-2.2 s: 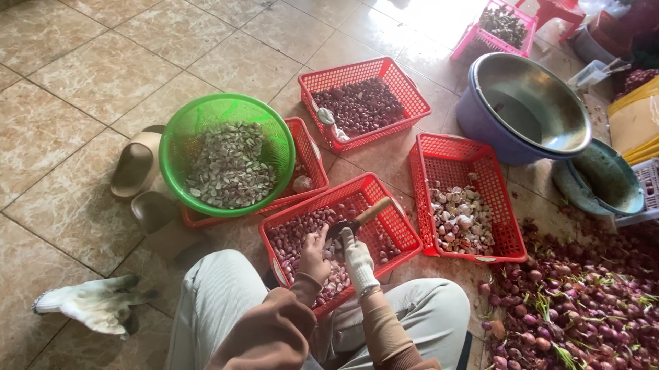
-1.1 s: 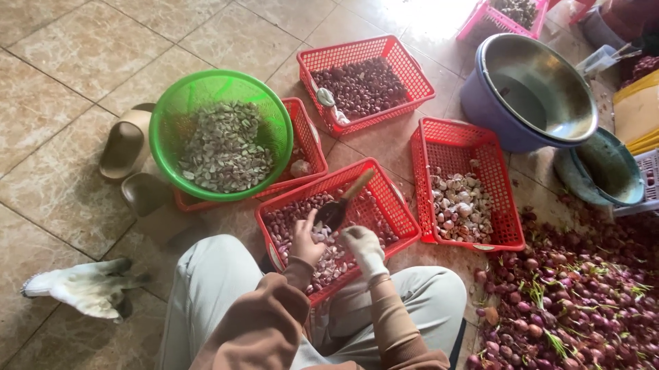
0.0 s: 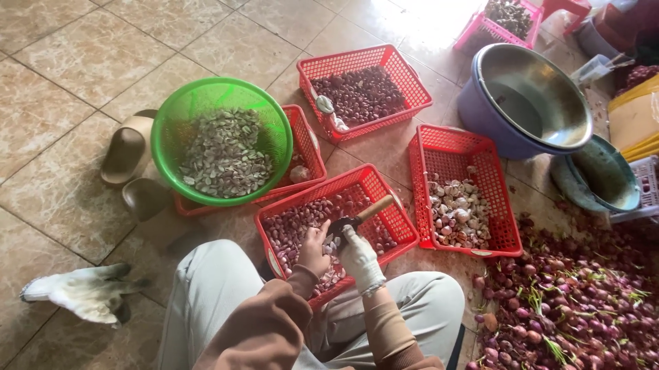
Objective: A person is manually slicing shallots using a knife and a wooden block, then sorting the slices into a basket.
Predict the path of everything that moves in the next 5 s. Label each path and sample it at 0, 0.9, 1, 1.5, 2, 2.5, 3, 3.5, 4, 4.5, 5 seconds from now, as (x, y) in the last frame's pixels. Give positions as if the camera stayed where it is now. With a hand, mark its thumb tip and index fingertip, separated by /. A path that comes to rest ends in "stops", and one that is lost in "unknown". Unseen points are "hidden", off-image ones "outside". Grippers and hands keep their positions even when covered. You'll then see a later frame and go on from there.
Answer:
wooden-handled slicing knife with dark blade: (357, 219) (342, 213) (337, 209) (336, 210) (364, 222) (363, 220) (358, 217) (359, 219) (358, 220) (352, 215) (335, 205)
left hand: (325, 254)/(332, 222) (315, 251)/(317, 218) (312, 249)/(312, 217) (314, 251)/(311, 218) (335, 264)/(337, 227) (327, 256)/(333, 223) (325, 257)/(330, 222) (326, 254)/(332, 222) (326, 254)/(331, 222) (321, 254)/(324, 220) (311, 248)/(307, 215)
right hand: (346, 224)/(343, 229) (337, 241)/(338, 250) (355, 243)/(356, 242) (383, 228)/(387, 232) (348, 251)/(345, 239) (349, 226)/(347, 234) (342, 225)/(341, 240) (350, 223)/(344, 235) (343, 224)/(341, 231) (338, 230)/(336, 243) (382, 227)/(381, 229)

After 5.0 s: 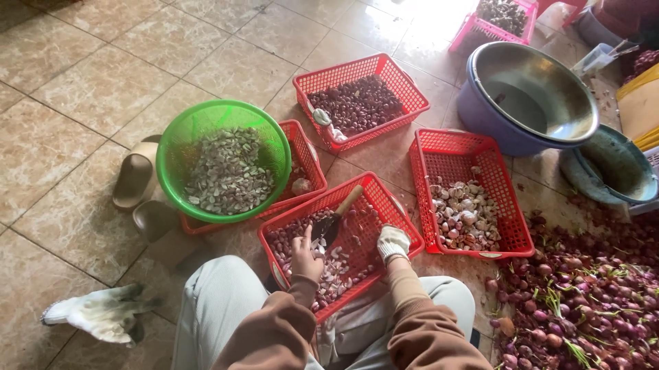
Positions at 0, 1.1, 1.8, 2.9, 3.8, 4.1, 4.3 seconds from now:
wooden-handled slicing knife with dark blade: (338, 214) (356, 226) (338, 214) (359, 224) stops
left hand: (317, 258)/(311, 226) (327, 265)/(329, 231) (316, 256)/(313, 225) (333, 264)/(331, 231) stops
right hand: (388, 233)/(388, 236) (349, 232)/(345, 242) (368, 248)/(374, 252) (343, 235)/(345, 244) (357, 240)/(351, 248) (348, 236)/(339, 252) (346, 233)/(340, 249)

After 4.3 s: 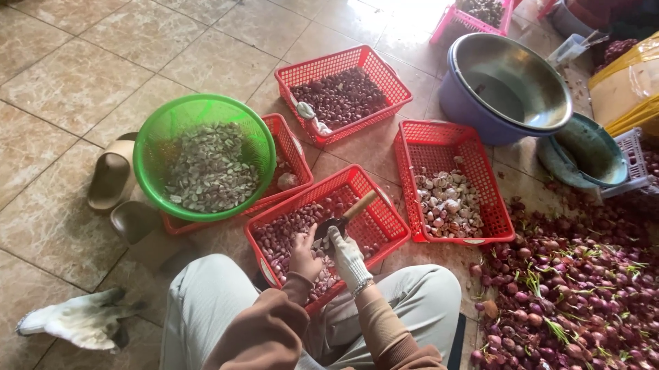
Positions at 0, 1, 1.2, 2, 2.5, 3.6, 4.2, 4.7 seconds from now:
wooden-handled slicing knife with dark blade: (344, 219) (328, 212) (329, 209) (343, 217) (346, 218) (328, 212) (359, 226) (354, 222)
left hand: (318, 258)/(317, 225) (307, 254)/(303, 222) (308, 255)/(304, 222) (323, 261)/(319, 225) (323, 260)/(320, 225) (309, 257)/(303, 222) (336, 265)/(331, 231) (326, 264)/(326, 229)
right hand: (332, 225)/(326, 241) (375, 237)/(385, 238) (369, 243)/(374, 240) (338, 232)/(337, 233) (334, 225)/(333, 240) (360, 245)/(366, 240) (350, 238)/(340, 236) (344, 229)/(339, 242)

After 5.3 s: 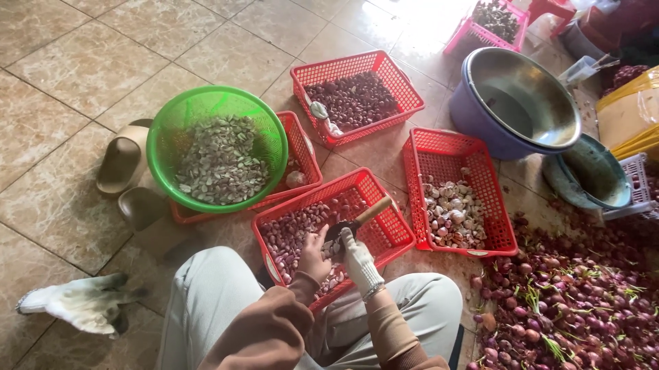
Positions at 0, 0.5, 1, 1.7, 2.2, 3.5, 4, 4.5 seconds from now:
wooden-handled slicing knife with dark blade: (356, 223) (352, 222) (335, 208) (356, 220) (357, 221) (358, 223) stops
left hand: (324, 263)/(329, 226) (324, 264)/(326, 227) (313, 254)/(309, 218) (326, 262)/(328, 224) (326, 263)/(330, 225) stops
right hand: (342, 230)/(339, 248) (341, 229)/(339, 248) (363, 235)/(368, 233) (349, 221)/(345, 230) (340, 228)/(340, 241) (362, 228)/(353, 221) (353, 225)/(356, 229) (355, 227)/(351, 236)

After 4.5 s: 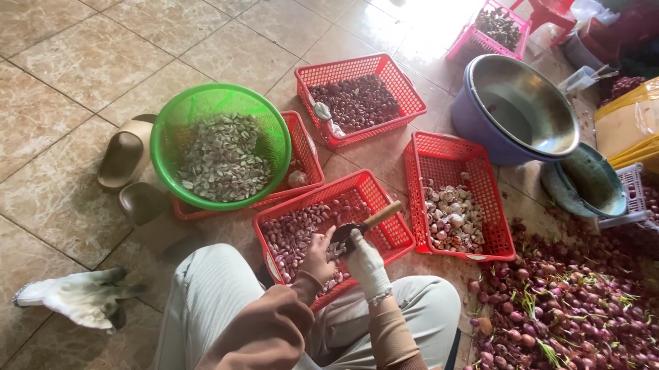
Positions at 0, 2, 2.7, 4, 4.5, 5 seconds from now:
wooden-handled slicing knife with dark blade: (364, 226) (344, 219) (345, 219) (345, 216) (349, 218) (350, 220)
left hand: (329, 264)/(336, 227) (314, 260)/(316, 223) (317, 261)/(319, 224) (324, 257)/(319, 223) (322, 254)/(321, 223) (318, 258)/(322, 223)
right hand: (356, 229)/(352, 238) (327, 223)/(328, 233) (337, 228)/(339, 237) (329, 238)/(327, 228) (334, 220)/(329, 232) (341, 225)/(335, 238)

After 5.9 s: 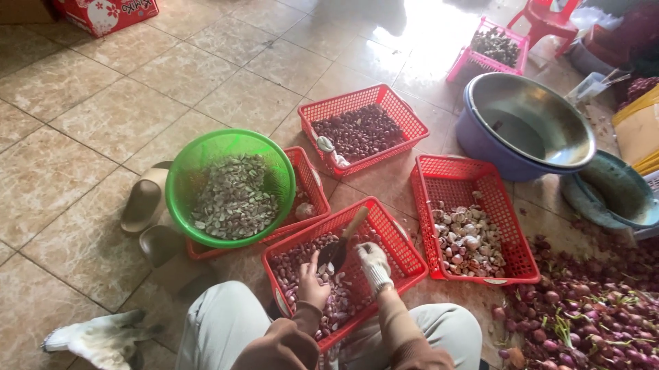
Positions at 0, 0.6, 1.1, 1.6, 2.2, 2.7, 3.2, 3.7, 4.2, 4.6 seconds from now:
wooden-handled slicing knife with dark blade: (343, 239) (358, 243) (360, 246) (343, 234) (348, 237) (351, 236) (371, 252) stops
left hand: (322, 282)/(318, 251) (324, 285)/(330, 248) (329, 284)/(332, 250) (325, 274)/(317, 245) (327, 275)/(321, 246) (332, 274)/(326, 245) (342, 293)/(345, 258) stops
right hand: (358, 249)/(357, 249) (349, 256)/(343, 267) (347, 261)/(345, 270) (378, 277)/(385, 274) (381, 275)/(389, 277) (382, 274)/(386, 272) (380, 261)/(372, 256) (355, 243)/(368, 242) (364, 254)/(368, 255) (360, 256)/(359, 261)

